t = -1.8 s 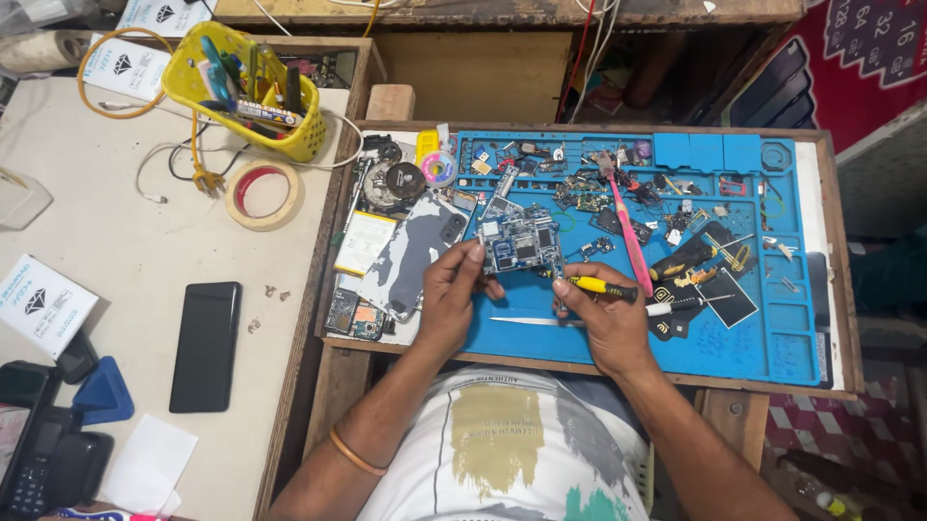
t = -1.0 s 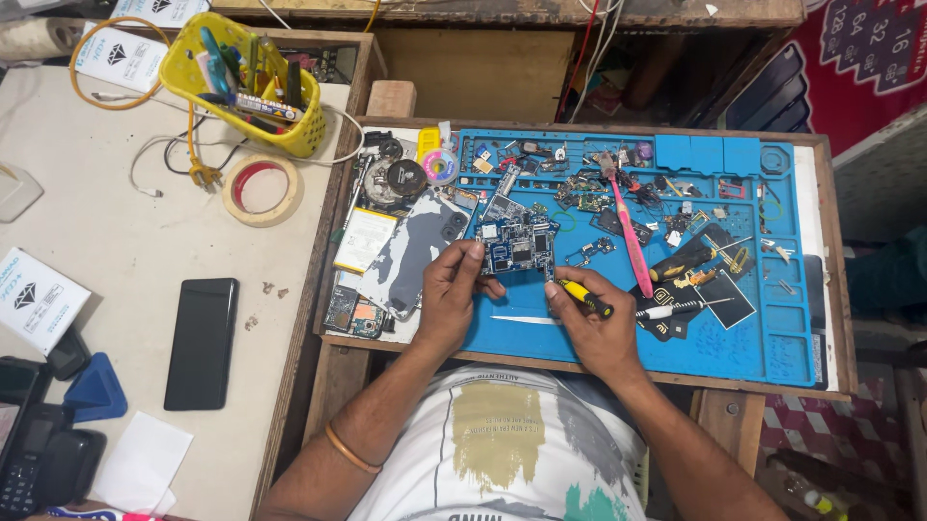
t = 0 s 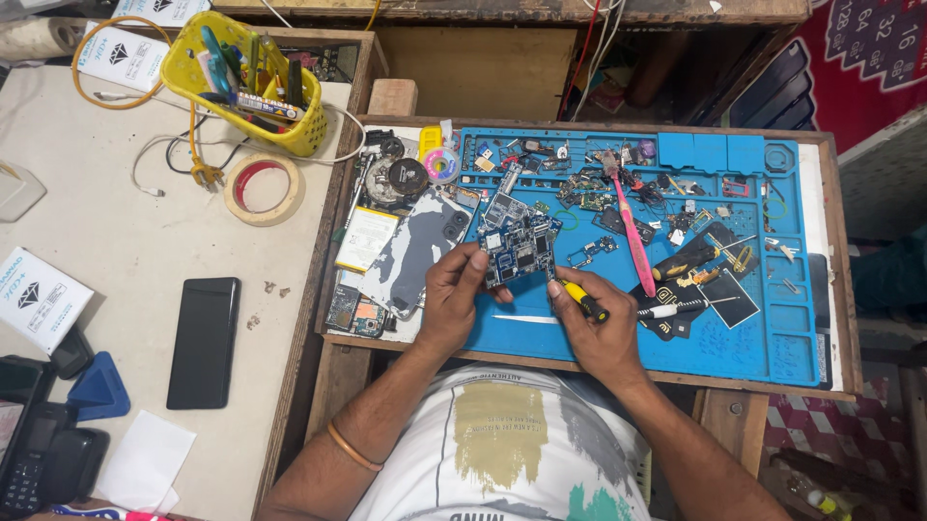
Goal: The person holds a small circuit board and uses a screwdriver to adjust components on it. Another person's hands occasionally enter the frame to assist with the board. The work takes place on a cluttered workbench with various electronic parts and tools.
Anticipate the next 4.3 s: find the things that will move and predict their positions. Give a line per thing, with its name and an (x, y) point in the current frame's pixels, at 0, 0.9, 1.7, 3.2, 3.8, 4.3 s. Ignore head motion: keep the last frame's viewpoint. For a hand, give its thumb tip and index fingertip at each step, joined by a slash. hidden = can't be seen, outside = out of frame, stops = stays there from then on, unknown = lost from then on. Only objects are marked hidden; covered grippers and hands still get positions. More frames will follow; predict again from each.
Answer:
left hand: (481, 257)/(500, 256) (480, 256)/(495, 254) (472, 248)/(489, 255) (477, 250)/(488, 252) (482, 261)/(488, 263) (490, 274)/(496, 269)

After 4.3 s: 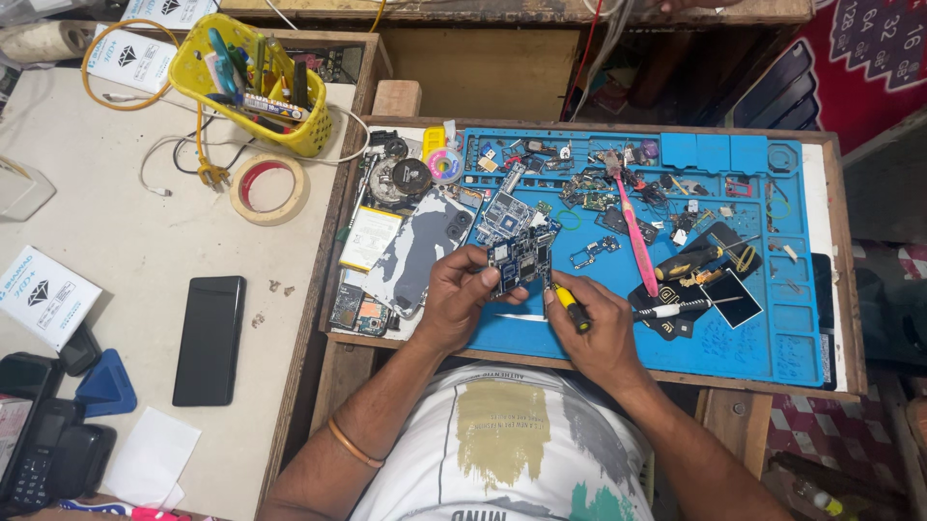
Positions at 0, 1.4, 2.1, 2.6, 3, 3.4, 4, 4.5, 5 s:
yellow and black screwdriver: (566, 300) (561, 305) (567, 302) (573, 298) (584, 291) stops
left hand: (492, 272)/(498, 267) (483, 281)/(515, 242) (476, 254)/(499, 259) (476, 254)/(493, 259) (479, 250)/(498, 253) (473, 248)/(495, 250) (482, 250)/(498, 257) (481, 250)/(497, 255) (472, 247)/(494, 253)

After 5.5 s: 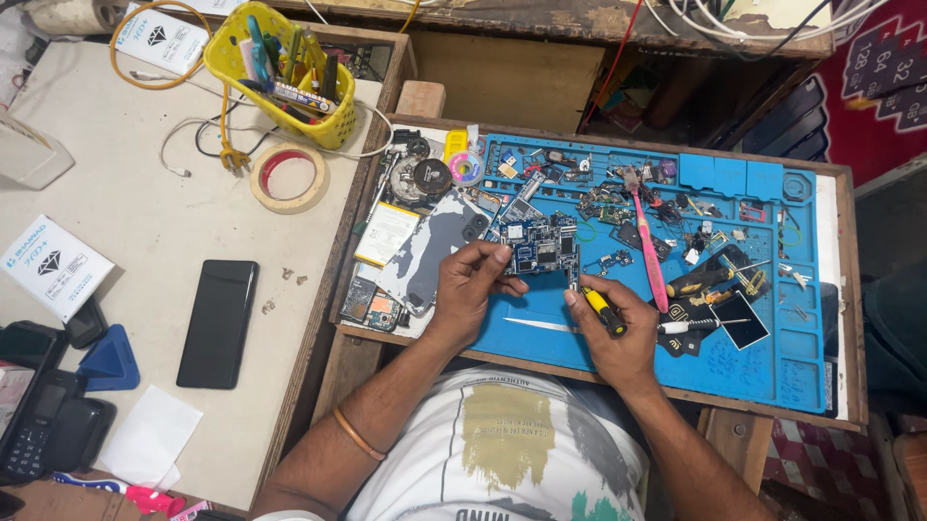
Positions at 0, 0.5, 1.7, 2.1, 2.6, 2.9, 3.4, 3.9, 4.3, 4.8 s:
small blue circuit board: (540, 246) (539, 246) (529, 261) (526, 259) (524, 260) (524, 260) (525, 258) (537, 269) (533, 264) (530, 262)
yellow and black screwdriver: (597, 302) (594, 303) (592, 321) (601, 316) (598, 327) (596, 328) (606, 317) (591, 329) (577, 334) (579, 334)
left hand: (502, 253)/(512, 258) (501, 253)/(511, 258) (524, 273)/(534, 269) (518, 267)/(527, 263) (514, 263)/(523, 259) (513, 262)/(521, 260) (517, 265)/(525, 253) (532, 288)/(530, 251) (528, 286)/(525, 248) (520, 278)/(526, 259)
right hand: (570, 299)/(577, 281) (570, 298)/(574, 281) (574, 308)/(576, 288) (580, 305)/(582, 285) (575, 313)/(572, 300) (574, 314)/(570, 301) (582, 305)/(578, 291) (571, 314)/(567, 299) (559, 317)/(556, 305) (562, 320)/(560, 310)

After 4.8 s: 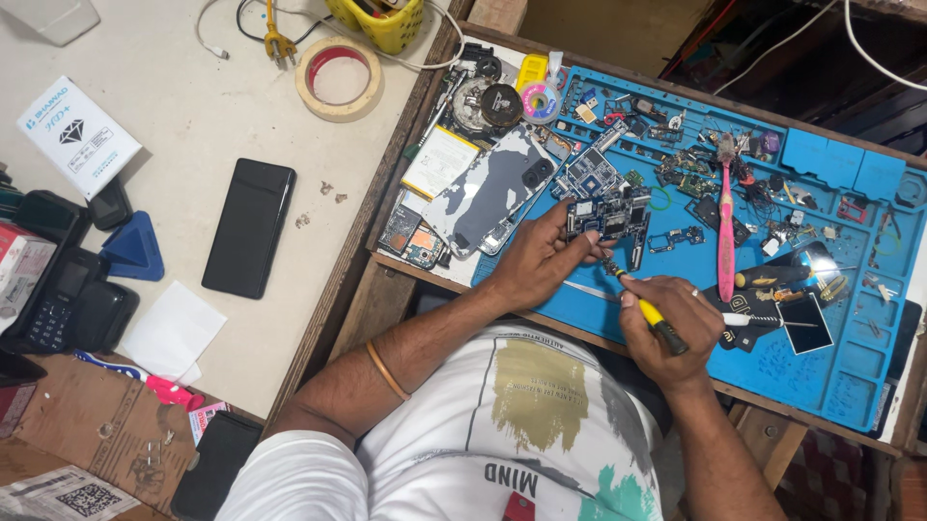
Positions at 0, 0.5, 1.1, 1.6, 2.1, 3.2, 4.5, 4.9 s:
yellow and black screwdriver: (649, 310) (682, 315) (710, 300) (699, 300) (682, 307) (688, 300) (690, 308) (688, 308)
left hand: (592, 235)/(601, 213) (601, 246)/(604, 235) (600, 245)/(607, 234) (597, 237)/(607, 229) (595, 234)/(603, 227) (592, 233)/(600, 223) (595, 236)/(605, 221) (603, 244)/(612, 232)
right hand: (633, 290)/(634, 279) (661, 290)/(659, 277) (684, 280)/(684, 268) (678, 280)/(674, 268) (658, 286)/(655, 275) (665, 280)/(663, 266) stops

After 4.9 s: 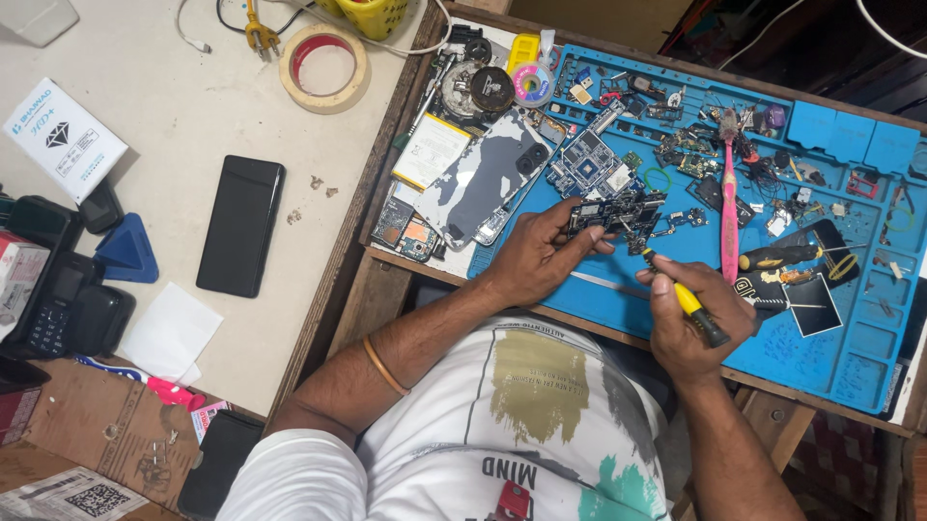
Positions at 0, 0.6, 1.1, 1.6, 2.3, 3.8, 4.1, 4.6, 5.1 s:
small blue circuit board: (616, 216) (611, 210) (606, 205) (598, 196) (597, 193) (608, 205) (617, 215) stops
yellow and black screwdriver: (685, 297) (659, 300) (635, 297) (628, 300) (650, 295) (689, 293) (671, 303) (679, 300) (685, 297)
left hand: (597, 233)/(606, 219) (595, 229)/(606, 211) (592, 226)/(601, 213) (584, 217)/(593, 205) (581, 212)/(590, 194) (590, 225)/(601, 201) (597, 231)/(606, 213) stops
right hand: (662, 272)/(659, 259) (641, 274)/(643, 259) (619, 277)/(622, 267) (614, 278)/(615, 266) (629, 275)/(631, 259) (665, 268)/(663, 253) (652, 279)/(653, 262) (654, 275)/(653, 262) (661, 272)/(659, 260)

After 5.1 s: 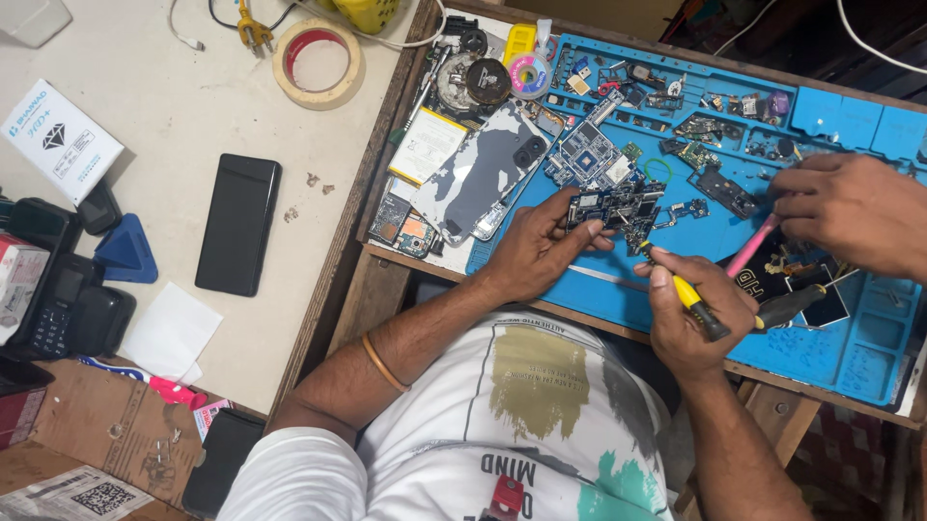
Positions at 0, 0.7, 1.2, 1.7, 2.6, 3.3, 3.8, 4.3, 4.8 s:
small blue circuit board: (616, 207) (604, 193) (594, 191) (598, 191) (600, 194) (600, 195) (590, 184) stops
yellow and black screwdriver: (685, 291) (696, 274) (675, 281) (671, 284) (627, 288) (618, 296) (673, 292) (657, 269) (656, 269)
left hand: (596, 227)/(603, 212) (586, 211)/(595, 191) (577, 203)/(586, 183) (581, 205)/(591, 186) (588, 214)/(600, 189) (586, 215)/(594, 194) (575, 199)/(582, 170) stops
right hand: (661, 266)/(659, 254) (670, 254)/(669, 239) (650, 262)/(647, 247) (646, 262)/(643, 248) (612, 264)/(615, 249) (606, 271)/(606, 267) (653, 265)/(651, 251) (619, 259)/(639, 233) (601, 273)/(637, 234)

